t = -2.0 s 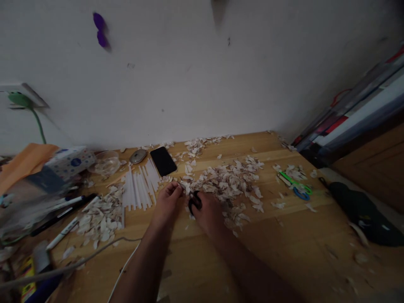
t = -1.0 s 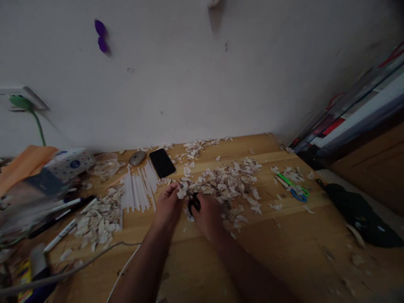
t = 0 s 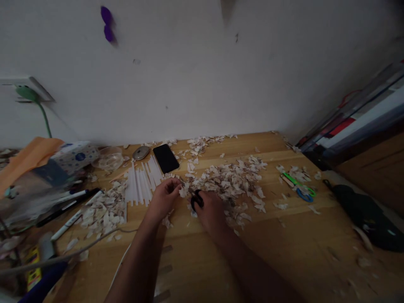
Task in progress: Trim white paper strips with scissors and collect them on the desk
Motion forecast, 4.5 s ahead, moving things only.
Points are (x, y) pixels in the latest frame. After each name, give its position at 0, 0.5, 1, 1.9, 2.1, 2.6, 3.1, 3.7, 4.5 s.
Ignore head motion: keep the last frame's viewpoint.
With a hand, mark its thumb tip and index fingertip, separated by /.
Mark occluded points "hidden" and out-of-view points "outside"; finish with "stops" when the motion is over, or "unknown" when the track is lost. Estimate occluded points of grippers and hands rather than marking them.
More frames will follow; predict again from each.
black-handled scissors: (195, 199) (195, 199) (194, 201) (194, 200) (195, 200) (196, 200) (206, 191) (180, 221) (176, 227)
left hand: (183, 186)/(181, 187) (181, 186)/(180, 186) (181, 189)/(181, 189) (182, 189)/(180, 190) (181, 188)/(179, 190) (180, 188)/(178, 190) (178, 182)/(181, 185) (139, 180)/(135, 177) (84, 189)/(96, 179)
right hand: (196, 200)/(196, 200) (194, 201)/(196, 201) (193, 204)/(196, 203) (195, 204)/(196, 202) (195, 203)/(197, 204) (198, 203)/(197, 203) (202, 193)/(201, 193) (183, 220)/(182, 218) (178, 227)/(180, 226)

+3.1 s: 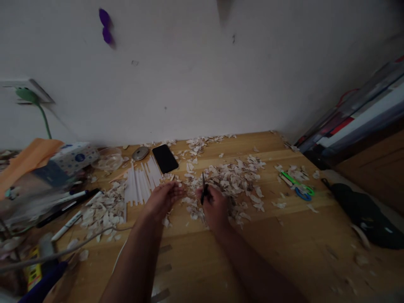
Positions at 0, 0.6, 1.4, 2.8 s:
black-handled scissors: (205, 191) (179, 221) (175, 227) (129, 199)
left hand: (177, 182)/(179, 185) (138, 181)/(134, 177) (83, 190)/(95, 180) (126, 184)/(118, 181)
right hand: (201, 193)/(199, 193) (182, 220)/(181, 218) (177, 227)/(179, 225) (159, 202)/(157, 183)

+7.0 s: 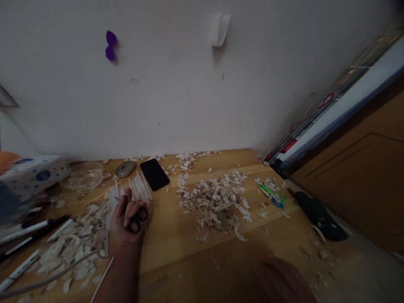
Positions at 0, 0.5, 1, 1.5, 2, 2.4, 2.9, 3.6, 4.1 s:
pile of paper trimmings: (215, 200) (209, 198) (212, 204) (209, 208) (207, 205) (206, 206) (201, 204) (203, 207) (204, 216)
left hand: (127, 198)/(129, 191) (127, 197)/(128, 192) (128, 198)/(128, 192) (126, 201)/(128, 192) (129, 200)/(130, 192) (130, 199)/(130, 191) (132, 196)/(132, 192) (133, 194)/(134, 190) (136, 197)/(138, 189)
right hand: (269, 287)/(260, 271) (212, 214)/(205, 208) (244, 202)/(238, 190) (220, 174)/(216, 171) (215, 166)/(216, 162) (207, 164)/(206, 165) (192, 151)/(191, 152) (181, 190)/(180, 190) (181, 189)/(175, 184)

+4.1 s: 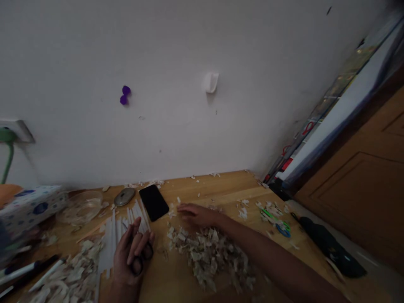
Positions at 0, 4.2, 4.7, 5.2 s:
pile of paper trimmings: (208, 251) (216, 245) (216, 245) (219, 243)

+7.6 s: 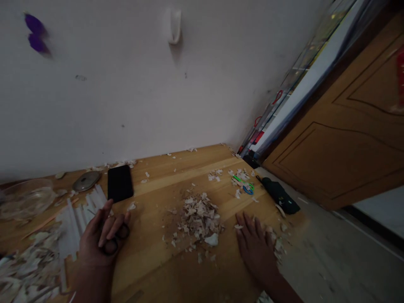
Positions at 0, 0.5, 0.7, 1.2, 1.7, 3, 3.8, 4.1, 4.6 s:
black-handled scissors: (112, 235) (112, 236) (109, 238) (134, 227) (134, 220) (134, 220) (134, 220) (135, 222) (135, 229)
curved white paper strip: (212, 240) (212, 240) (212, 240) (172, 218) (154, 207) (156, 206) (152, 209) (151, 209) (140, 206)
left hand: (106, 212)/(111, 202) (106, 215)/(111, 203) (102, 215)/(106, 204) (146, 210)/(153, 212) (154, 208)/(151, 214) (153, 207)/(152, 210) (154, 207)/(151, 210) (152, 208)/(149, 212) (142, 205)/(135, 211)
right hand: (238, 232)/(237, 215) (245, 269)/(232, 252) (221, 248)/(209, 237) (173, 215)/(173, 217) (154, 208)/(154, 208) (157, 208)/(155, 202) (154, 206)/(151, 205) (155, 205)/(150, 205) (145, 241)/(139, 234)

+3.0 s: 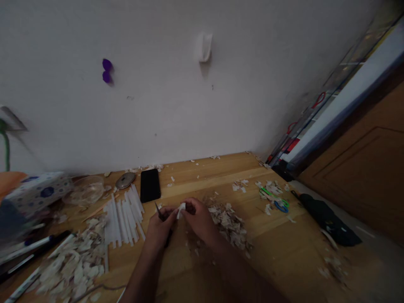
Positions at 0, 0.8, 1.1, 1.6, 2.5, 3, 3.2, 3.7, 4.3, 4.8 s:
black-handled scissors: (163, 219) (163, 219) (163, 221) (163, 227) (183, 211) (186, 208) (184, 209) (183, 211) (185, 208) (173, 220)
curved white paper strip: (181, 209) (178, 211) (177, 211) (167, 207) (163, 205) (174, 208) (176, 210) (175, 213) (169, 210) (155, 206)
left hand: (179, 209)/(177, 212) (180, 210)/(177, 213) (179, 210)/(176, 214) (170, 206)/(163, 211) (164, 205)/(161, 207) (178, 206)/(177, 207) (176, 208)/(175, 208) (180, 213)/(178, 213) (172, 208)/(169, 211) (155, 204)/(151, 209)
right hand: (182, 211)/(180, 205) (180, 209)/(177, 207) (181, 207)/(176, 207) (172, 242)/(167, 233) (175, 215)/(175, 211) (181, 209)/(181, 208) (180, 210)/(179, 209) (179, 214)/(178, 210) (181, 211)/(180, 209) (170, 229)/(172, 221)

